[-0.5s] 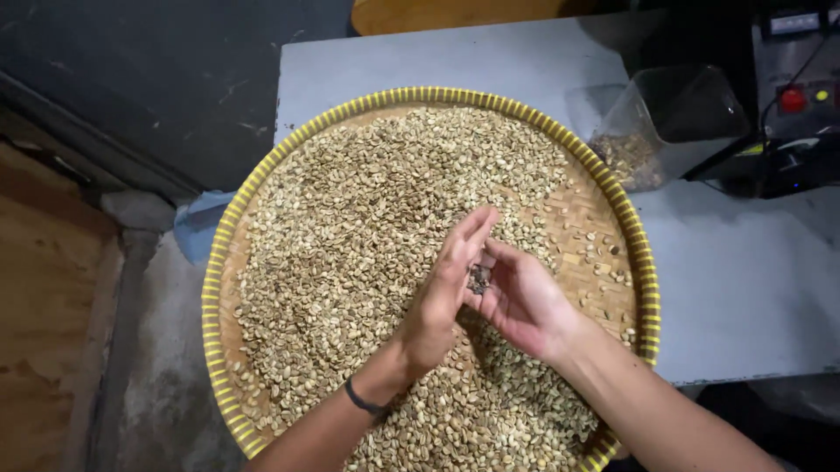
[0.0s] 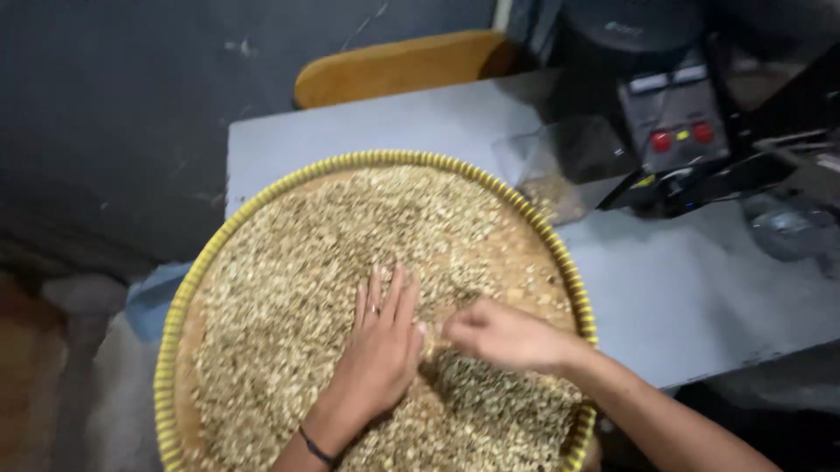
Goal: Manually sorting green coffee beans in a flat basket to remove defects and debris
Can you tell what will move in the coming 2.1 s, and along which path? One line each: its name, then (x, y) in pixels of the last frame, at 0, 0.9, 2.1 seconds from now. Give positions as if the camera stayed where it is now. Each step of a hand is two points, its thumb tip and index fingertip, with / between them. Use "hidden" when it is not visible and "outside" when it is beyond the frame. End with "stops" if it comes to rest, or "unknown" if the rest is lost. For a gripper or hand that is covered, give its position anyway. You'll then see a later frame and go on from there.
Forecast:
left hand: (422, 324)/(415, 274) (467, 350)/(454, 286) (413, 324)/(406, 272)
right hand: (450, 330)/(477, 350) (574, 166)/(568, 151) (545, 284)/(553, 285)

